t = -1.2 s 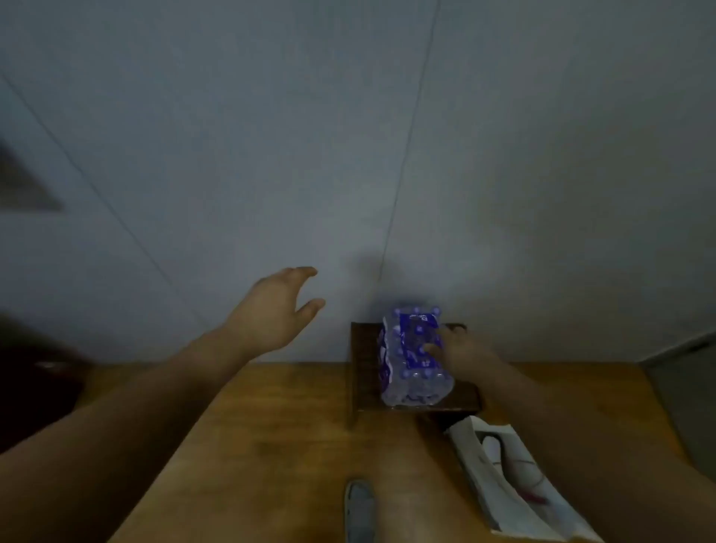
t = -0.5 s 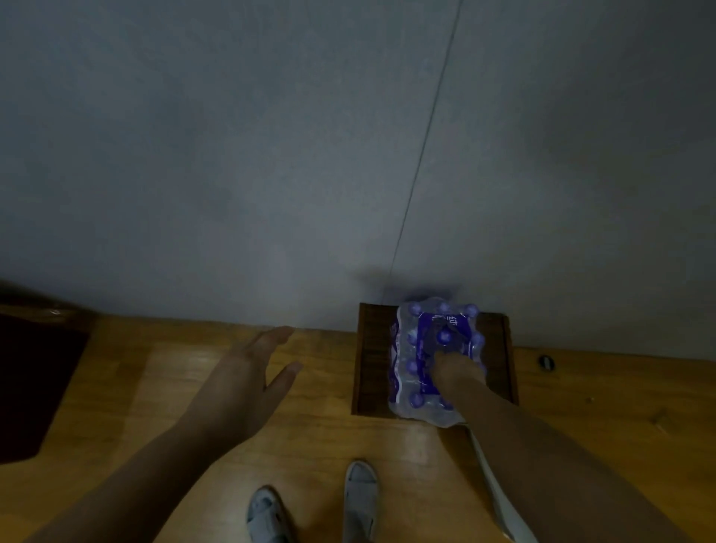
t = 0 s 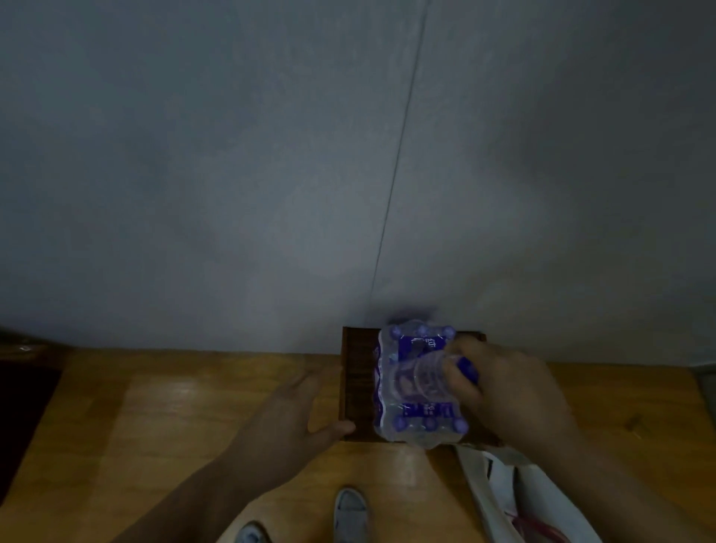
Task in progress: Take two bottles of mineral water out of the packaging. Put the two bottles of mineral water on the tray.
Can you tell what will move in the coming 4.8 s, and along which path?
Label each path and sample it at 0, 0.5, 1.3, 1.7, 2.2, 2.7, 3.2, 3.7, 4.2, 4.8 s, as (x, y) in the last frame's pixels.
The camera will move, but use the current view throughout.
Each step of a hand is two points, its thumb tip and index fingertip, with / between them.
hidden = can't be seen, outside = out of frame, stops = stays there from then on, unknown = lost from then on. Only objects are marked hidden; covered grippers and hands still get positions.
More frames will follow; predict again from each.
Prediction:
clear water bottle with purple label and cap: (431, 376) (321, 402) (23, 500) outside hidden hidden hidden hidden outside outside
clear water bottle with purple label and cap: hidden hidden (362, 368) outside hidden hidden hidden outside outside outside
left hand: (358, 428)/(349, 364) (334, 457)/(318, 392) outside/(9, 477) outside unknown
right hand: (446, 365)/(454, 367) (421, 349)/(428, 342) (367, 350)/(383, 360) outside unknown

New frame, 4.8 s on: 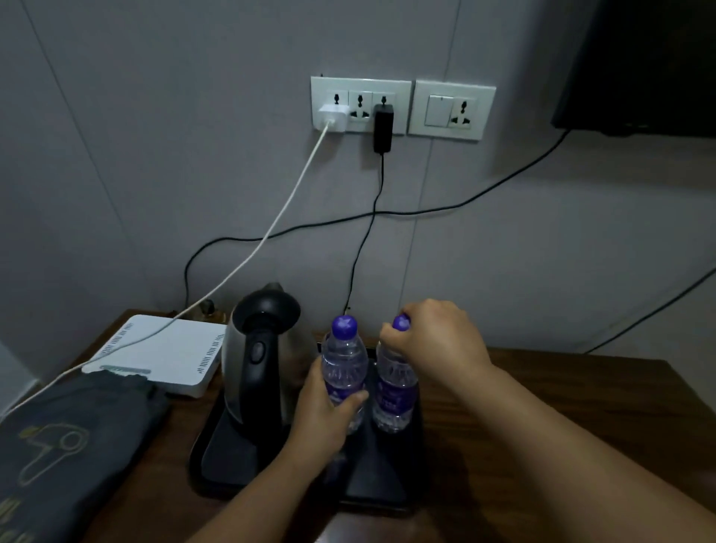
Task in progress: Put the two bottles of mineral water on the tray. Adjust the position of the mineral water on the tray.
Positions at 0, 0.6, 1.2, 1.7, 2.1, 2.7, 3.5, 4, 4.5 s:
clear water bottle with purple label and cap: (343, 375) (354, 372) (359, 370) (359, 365) stops
clear water bottle with purple label and cap: (396, 378) (395, 386) (401, 365) stops
left hand: (361, 399)/(348, 361) (369, 404)/(353, 357) (379, 419)/(352, 376) (369, 418)/(357, 381) (364, 415)/(351, 378) (363, 411)/(349, 377) (365, 416)/(349, 378) (363, 415)/(350, 380) (365, 427)/(353, 383)
right hand: (386, 326)/(413, 344) (406, 361)/(416, 333) (378, 408)/(406, 370) (386, 412)/(404, 369) (387, 411)/(402, 370) (380, 413)/(401, 379) (380, 415)/(401, 376) (380, 415)/(396, 381) (378, 425)/(398, 376)

